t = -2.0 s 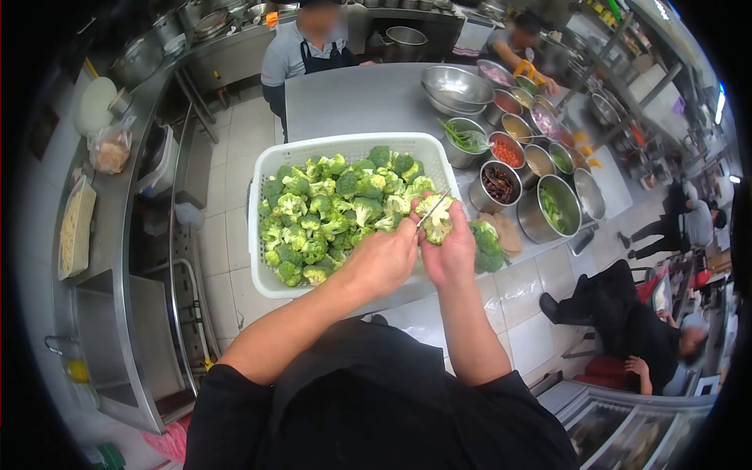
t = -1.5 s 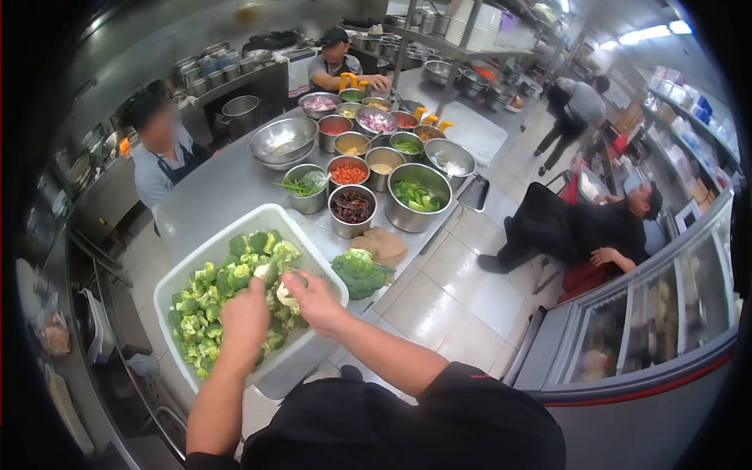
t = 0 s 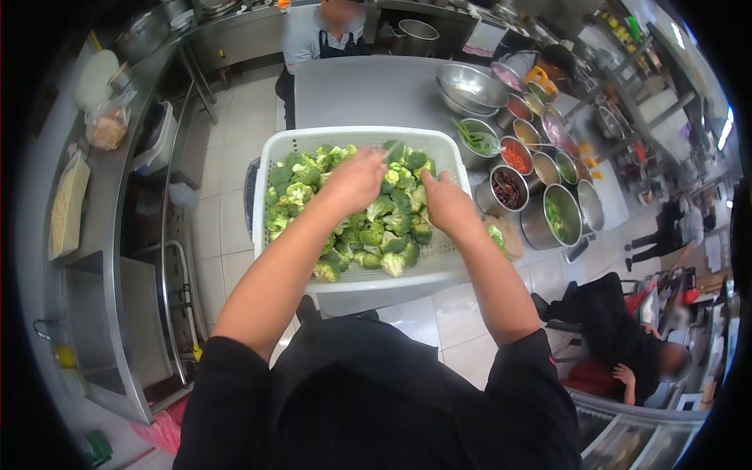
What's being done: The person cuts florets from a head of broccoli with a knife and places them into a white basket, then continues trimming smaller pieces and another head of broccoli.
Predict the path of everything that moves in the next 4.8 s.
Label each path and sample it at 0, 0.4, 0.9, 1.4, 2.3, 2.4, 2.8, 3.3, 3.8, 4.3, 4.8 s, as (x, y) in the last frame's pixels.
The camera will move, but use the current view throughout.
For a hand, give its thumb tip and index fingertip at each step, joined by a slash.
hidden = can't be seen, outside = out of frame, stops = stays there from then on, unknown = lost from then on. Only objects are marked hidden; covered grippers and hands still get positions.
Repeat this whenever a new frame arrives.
small kitchen knife: (381, 157) (344, 201) (166, 220) (223, 218) (247, 208) (247, 209) (246, 208) (245, 209) (223, 207) (312, 178) (304, 199)
small broccoli piece with pale stalk: (428, 180) (465, 175) (199, 136) hidden hidden hidden hidden hidden hidden hidden hidden
large head of broccoli: (496, 239) (496, 239) (496, 239) (496, 239) (496, 239) (496, 239) (496, 239) (496, 239) (510, 243) (366, 199) (351, 212)
left hand: (382, 170)/(376, 170) (333, 218)/(330, 224) (165, 214)/(181, 209) (238, 228)/(235, 214) (262, 222)/(258, 210) (261, 223)/(258, 211) (262, 223)/(261, 214) (261, 223)/(261, 216) (248, 216)/(239, 209) (330, 176)/(343, 182) (329, 201)/(318, 187)
right hand: (436, 204)/(434, 181) (456, 190)/(476, 168) (208, 161)/(202, 116) (364, 226)/(359, 200) (405, 226)/(401, 196) (418, 233)/(418, 203) (424, 211)/(435, 176) (503, 229)/(519, 212) (501, 263)/(529, 237) (370, 238)/(396, 196) (376, 227)/(386, 217)

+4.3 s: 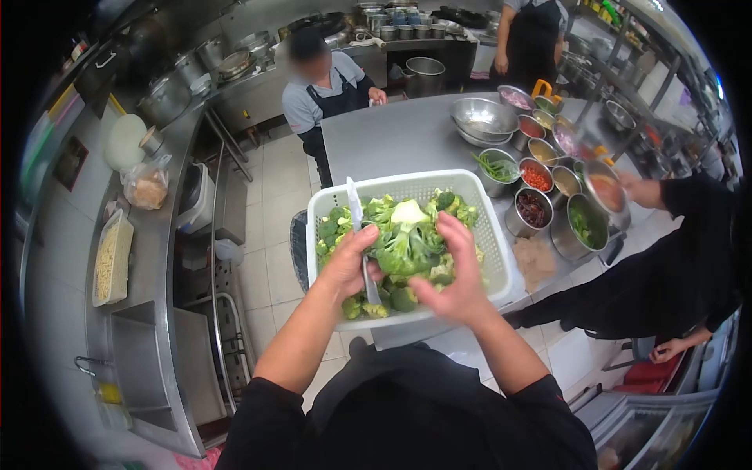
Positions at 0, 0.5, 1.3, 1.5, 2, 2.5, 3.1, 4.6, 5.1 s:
small kitchen knife: (358, 229) (353, 247) (365, 248) (364, 249) (367, 248) (366, 250) (365, 249) (369, 252) (377, 243)
large head of broccoli: (407, 241) (394, 254) (400, 276) (399, 278) (393, 279) (389, 286) (388, 287) (406, 291) (410, 295)
left hand: (374, 225)/(385, 229) (375, 247)/(364, 236) (387, 265)/(375, 249) (388, 269)/(374, 250) (390, 266)/(373, 254) (387, 269)/(371, 260) (383, 259)/(375, 261) (388, 268)/(376, 260) (398, 261)/(389, 242)
right hand: (414, 274)/(431, 236) (418, 264)/(425, 254) (427, 275)/(433, 274) (430, 297)/(437, 299) (399, 286)/(403, 274) (403, 269)/(408, 268) (405, 284)/(401, 279) (420, 287)/(409, 269) (427, 284)/(417, 259)

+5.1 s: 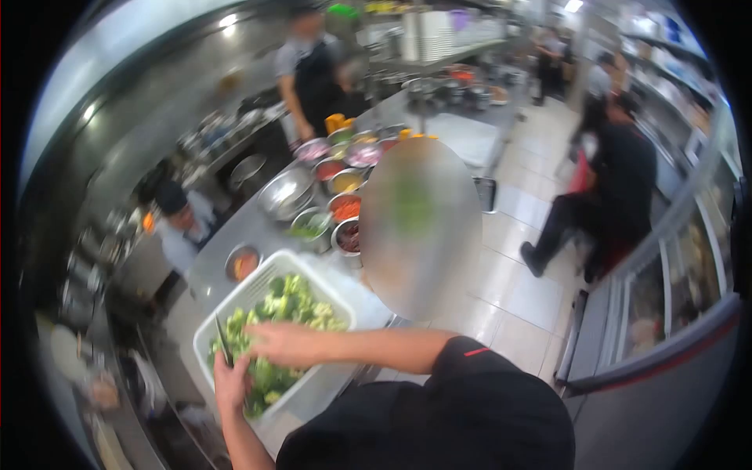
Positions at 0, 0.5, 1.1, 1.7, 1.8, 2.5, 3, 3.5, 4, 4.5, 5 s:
small kitchen knife: (226, 350) (234, 359) (241, 364) (242, 354) (242, 352) (258, 346) (252, 345) (265, 317) (245, 320) (178, 423) outside
large head of broccoli: (268, 374) (262, 353) (263, 356) (267, 344) (272, 347) (284, 353) (279, 354) (292, 347) (276, 338) stops
left hand: (246, 354)/(236, 345) (262, 369)/(243, 359) (263, 369)/(244, 355) (256, 356)/(241, 342) (264, 355)/(249, 341) (277, 359)/(263, 341) (275, 356)/(259, 343) (284, 338)/(267, 325) (270, 331)/(255, 321) (167, 415)/(173, 403) outside/(224, 468)
right hand: (273, 359)/(249, 347) (280, 346)/(275, 333) (266, 349)/(275, 346) (269, 307)/(267, 301) (271, 310)/(268, 300) (286, 341)/(272, 327) (286, 345)/(286, 338) (302, 330)/(299, 326) (284, 328)/(286, 327) (215, 392)/(214, 387) (201, 321)/(199, 301)

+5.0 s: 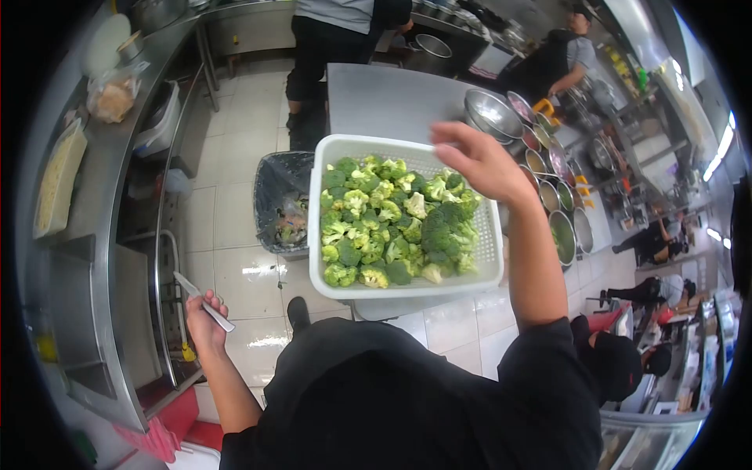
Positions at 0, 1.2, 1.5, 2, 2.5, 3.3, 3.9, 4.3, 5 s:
small kitchen knife: (202, 301) (465, 224) (467, 214) (456, 238) (462, 240) (461, 225) (457, 229) (460, 234) (462, 233)
large head of broccoli: (450, 235) (475, 207) (482, 217) (471, 226) (469, 230) (467, 221) (468, 237) (466, 229) (465, 227)
left hand: (195, 293)/(197, 287) (453, 241)/(446, 236) (460, 231)/(444, 229) (447, 255)/(437, 250) (444, 255)/(438, 252) (443, 248)/(438, 242) (448, 247)/(434, 245) (448, 253)/(438, 251) (450, 250)/(442, 248)
right hand: (435, 159)/(435, 134) (471, 232)/(482, 213) (478, 240)/(493, 212) (469, 249)/(488, 232) (465, 255)/(485, 241) (466, 242)/(481, 231) (469, 255)/(477, 238) (463, 254)/(481, 236) (466, 245)/(481, 235)

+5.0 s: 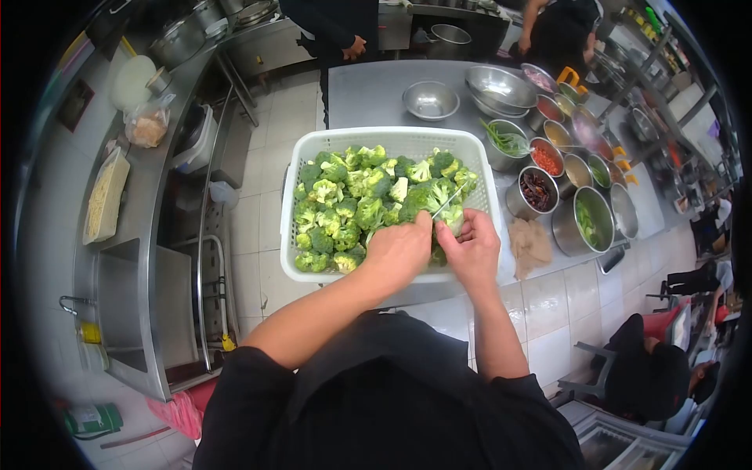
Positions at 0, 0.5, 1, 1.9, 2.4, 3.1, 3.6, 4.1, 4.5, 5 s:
small kitchen knife: (435, 214) (388, 189) (419, 240) (383, 187) (428, 237) (425, 215) (434, 215) (439, 215) (435, 212) (431, 207)
large head of broccoli: (435, 207) (431, 217) (427, 231) (427, 226) (428, 227) (438, 198) (430, 212) (442, 206) (439, 216) (447, 195)
left hand: (420, 234)/(412, 232) (386, 216)/(373, 215) (397, 256)/(389, 253) (380, 210)/(367, 211) (405, 249)/(398, 246) (416, 231)/(403, 229) (406, 234)/(402, 230) (416, 231)/(407, 227) (416, 220)/(405, 216) (411, 224)/(404, 218)
right hand: (440, 228)/(461, 215) (443, 240)/(457, 217) (436, 262)/(427, 243) (445, 250)/(445, 225) (442, 263)/(426, 245) (463, 212)/(451, 208) (448, 228)/(432, 228) (442, 232)/(451, 219) (441, 234)/(444, 221) (470, 219)/(449, 209)

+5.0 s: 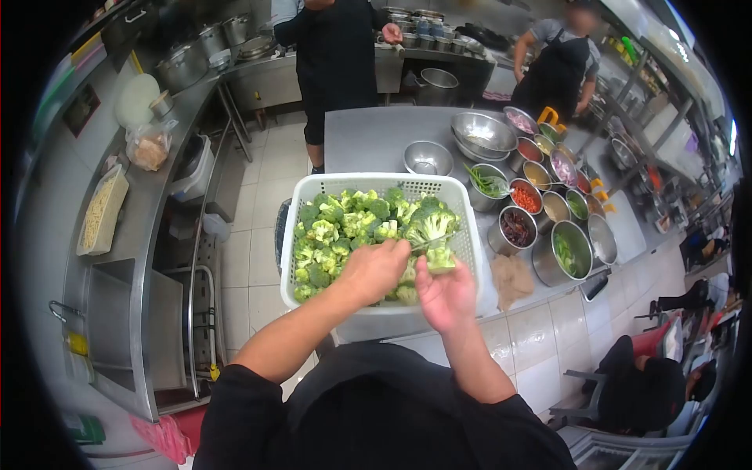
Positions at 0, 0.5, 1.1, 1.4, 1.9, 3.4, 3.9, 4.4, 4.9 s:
small kitchen knife: (419, 246) (427, 246) (409, 225) (397, 240) (395, 236) (384, 205) (414, 250) (410, 236) (423, 258)
large head of broccoli: (434, 235) (437, 243) (427, 253) (427, 252) (422, 249) (415, 237) (433, 239) (447, 254) (440, 253)
left hand: (401, 261)/(395, 255) (411, 262)/(404, 253) (413, 245)/(407, 213) (414, 253)/(395, 238) (419, 259)/(413, 258) (386, 231)/(385, 216) (398, 260)/(391, 259) (408, 253)/(395, 254) (418, 269)/(408, 265)
right hand: (454, 255)/(435, 246) (451, 260)/(432, 252) (445, 263)/(424, 260) (444, 262)/(431, 255) (443, 257)/(436, 250) (417, 261)/(439, 230) (430, 250)/(445, 234) (461, 257)/(449, 233) (452, 257)/(437, 234)

